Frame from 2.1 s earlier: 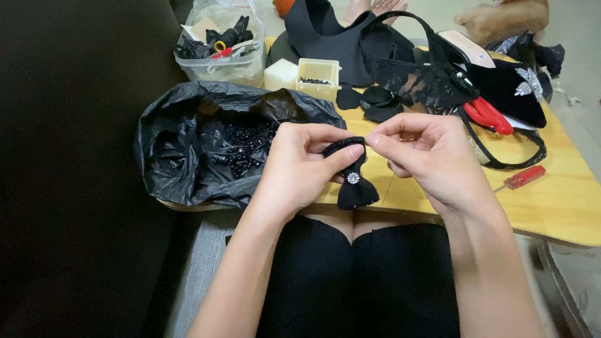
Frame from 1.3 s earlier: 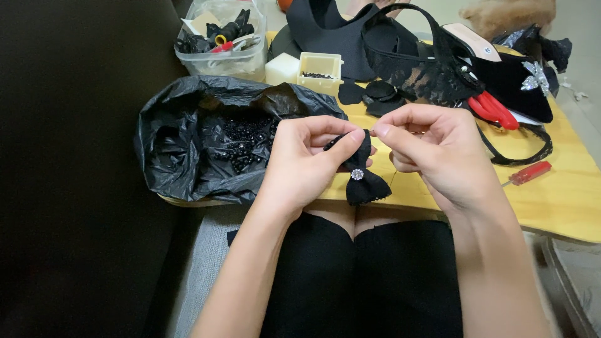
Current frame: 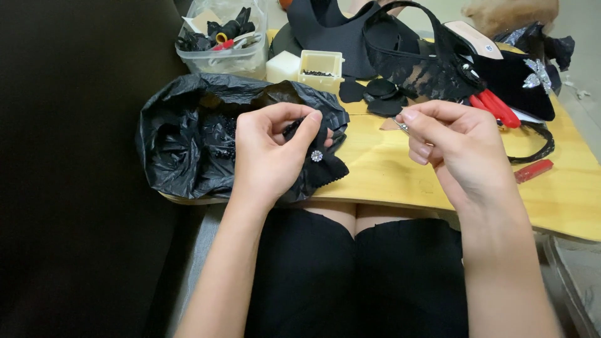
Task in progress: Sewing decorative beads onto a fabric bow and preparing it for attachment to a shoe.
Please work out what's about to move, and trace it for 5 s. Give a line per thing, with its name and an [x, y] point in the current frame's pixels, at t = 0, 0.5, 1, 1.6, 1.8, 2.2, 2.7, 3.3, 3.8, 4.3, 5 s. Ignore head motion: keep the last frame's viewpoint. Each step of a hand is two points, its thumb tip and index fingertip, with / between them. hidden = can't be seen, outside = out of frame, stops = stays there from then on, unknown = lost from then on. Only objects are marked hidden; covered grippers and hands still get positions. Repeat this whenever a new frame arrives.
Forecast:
black fabric bow with rhinestone: [317, 155] [311, 155] [313, 159] [330, 151] [338, 152] [338, 153] [340, 154] [341, 154] [341, 154] [341, 155] [327, 134]
sewing needle with thread: [396, 118] [403, 112] [408, 108] [378, 115] [355, 120] [353, 121] [352, 122] [353, 123] stops
left hand: [315, 121]/[320, 120] [305, 122]/[315, 134] [319, 126]/[317, 134] [331, 116]/[335, 111] [339, 117]/[341, 109] [341, 120]/[343, 113] [340, 119]/[342, 111] [343, 120]/[345, 112] [341, 119]/[343, 111] [343, 121]/[345, 115] [346, 127]/[345, 109]
right hand: [409, 115]/[403, 117] [414, 108]/[412, 111] [413, 102]/[415, 112] [398, 110]/[381, 116] [368, 134]/[349, 125] [367, 135]/[351, 128] [363, 137]/[347, 128] [362, 133]/[347, 126] [363, 134]/[349, 127] stops

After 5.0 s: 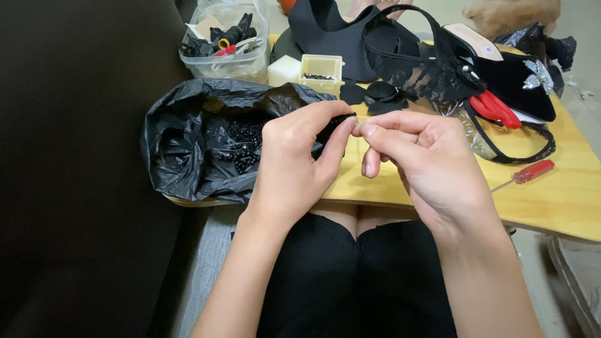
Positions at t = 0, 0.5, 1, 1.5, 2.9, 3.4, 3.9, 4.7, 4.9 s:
black fabric bow with rhinestone: [329, 133] [331, 136] [334, 135] [335, 137] [331, 127] [334, 154] [338, 162] [334, 157] [339, 162]
left hand: [348, 126]/[347, 108] [348, 132]/[349, 119] [350, 133]/[351, 121] [351, 134]/[346, 121] [340, 122]/[339, 108] [336, 123]/[334, 116] [340, 134]/[338, 124] [331, 124]/[335, 111] [339, 124]/[344, 113]
right hand: [367, 135]/[354, 128] [364, 142]/[352, 117] [368, 136]/[358, 123] [369, 136]/[358, 124] [363, 127]/[348, 116] [367, 130]/[349, 116] [358, 136]/[351, 125] stops

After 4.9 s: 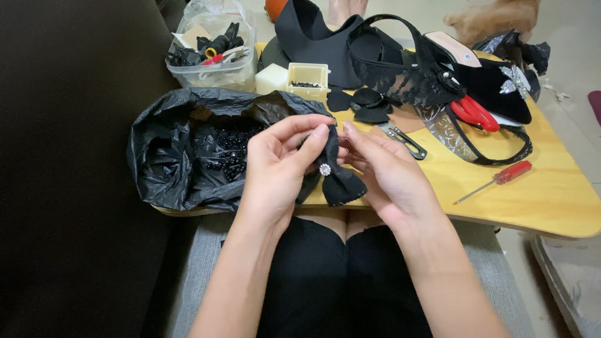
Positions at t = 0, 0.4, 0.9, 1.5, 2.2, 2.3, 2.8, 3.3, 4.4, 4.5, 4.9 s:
black fabric bow with rhinestone: [327, 169] [331, 172] [336, 175] [316, 161] [334, 164] stops
red-handled screwdriver: [498, 180] [498, 180] [498, 180] [498, 180] [498, 180] [498, 180] [456, 169] [421, 154] [336, 194] [337, 187] hidden
sewing needle with thread: [340, 134] [344, 141] [345, 139] [336, 146] [351, 153] [350, 153] [349, 154] [349, 151] [351, 149] [350, 150] hidden
left hand: [325, 133]/[331, 121] [327, 138]/[335, 127] [339, 141]/[340, 130] [315, 124]/[318, 120] [337, 131]/[336, 130] [337, 132]/[336, 130] [335, 134]/[335, 130] [336, 134]/[335, 129] [334, 139]/[336, 131] stops
right hand: [352, 131]/[340, 135] [353, 132]/[338, 137] [354, 135]/[350, 135] [386, 138]/[387, 135] [418, 181]/[422, 168] [429, 183]/[425, 176] [368, 163]/[361, 155] [428, 167]/[420, 152] [366, 207]/[352, 217] [362, 202]/[348, 208] [409, 47]/[409, 32]

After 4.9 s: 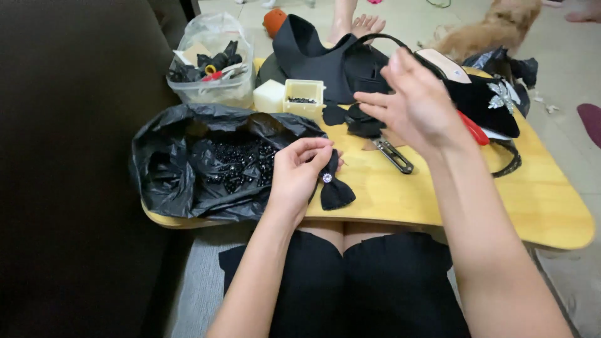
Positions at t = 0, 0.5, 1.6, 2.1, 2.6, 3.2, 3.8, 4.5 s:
sewing needle with thread: hidden hidden [336, 141] [338, 142] [345, 151] [358, 138] [410, 130] [393, 123]
left hand: [328, 153]/[331, 145] [333, 148]/[331, 140] [329, 144]/[330, 136] [332, 143]/[336, 137] [333, 143]/[333, 134] [334, 145]/[332, 135] [321, 141]/[324, 135] [319, 141]/[323, 135]
right hand: [395, 64]/[396, 49] [345, 115]/[350, 96] [341, 136]/[327, 123] [341, 142]/[329, 137] [348, 141]/[345, 142] [363, 134]/[362, 137] [431, 117]/[411, 130] [406, 116]/[390, 132]

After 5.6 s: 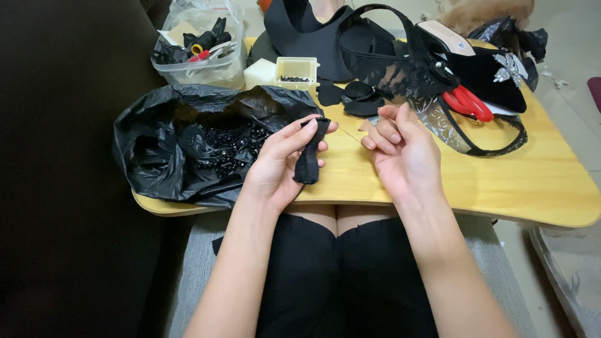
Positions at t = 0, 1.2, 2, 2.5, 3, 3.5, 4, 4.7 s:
black fabric bow with rhinestone: [309, 155] [307, 157] [300, 157] [300, 160] [303, 161] [302, 162] [301, 162] [309, 187]
sewing needle with thread: [387, 116] [361, 108] stops
left hand: [315, 125]/[320, 115] [317, 131]/[319, 127] [311, 127]/[315, 128] [316, 129]/[320, 127] [322, 132]/[322, 121] [322, 133]/[322, 122] [317, 130]/[321, 122] [333, 152]/[337, 138]
right hand: [407, 101]/[386, 109] [368, 117]/[363, 112] [369, 116]/[364, 114] [369, 116]/[364, 115] [369, 116]/[364, 115] [369, 117]/[363, 115] [369, 116]/[362, 115] [372, 117]/[367, 115]

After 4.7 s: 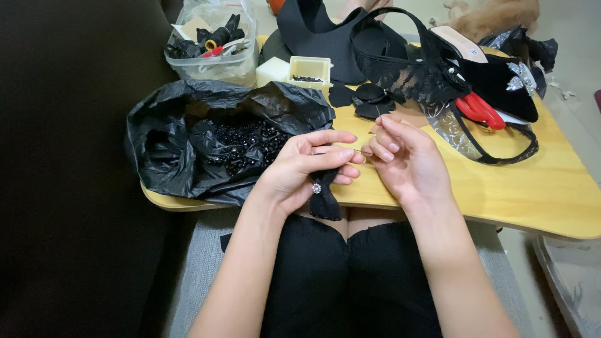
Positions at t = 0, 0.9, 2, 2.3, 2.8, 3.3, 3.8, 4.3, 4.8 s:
black fabric bow with rhinestone: [320, 187] [323, 192] [343, 148] [351, 151] [323, 158] [317, 150] [320, 147] [325, 139] [316, 163]
sewing needle with thread: [378, 113] [401, 111] stops
left hand: [347, 153]/[351, 139] [351, 169]/[352, 149] [330, 160]/[341, 125] [338, 161]/[342, 130] [334, 132]/[339, 133] [337, 128]/[332, 130] [344, 126]/[334, 127] [346, 142]/[338, 129] [350, 147]/[345, 150]
right hand: [386, 119]/[381, 117] [411, 114]/[409, 114] stops

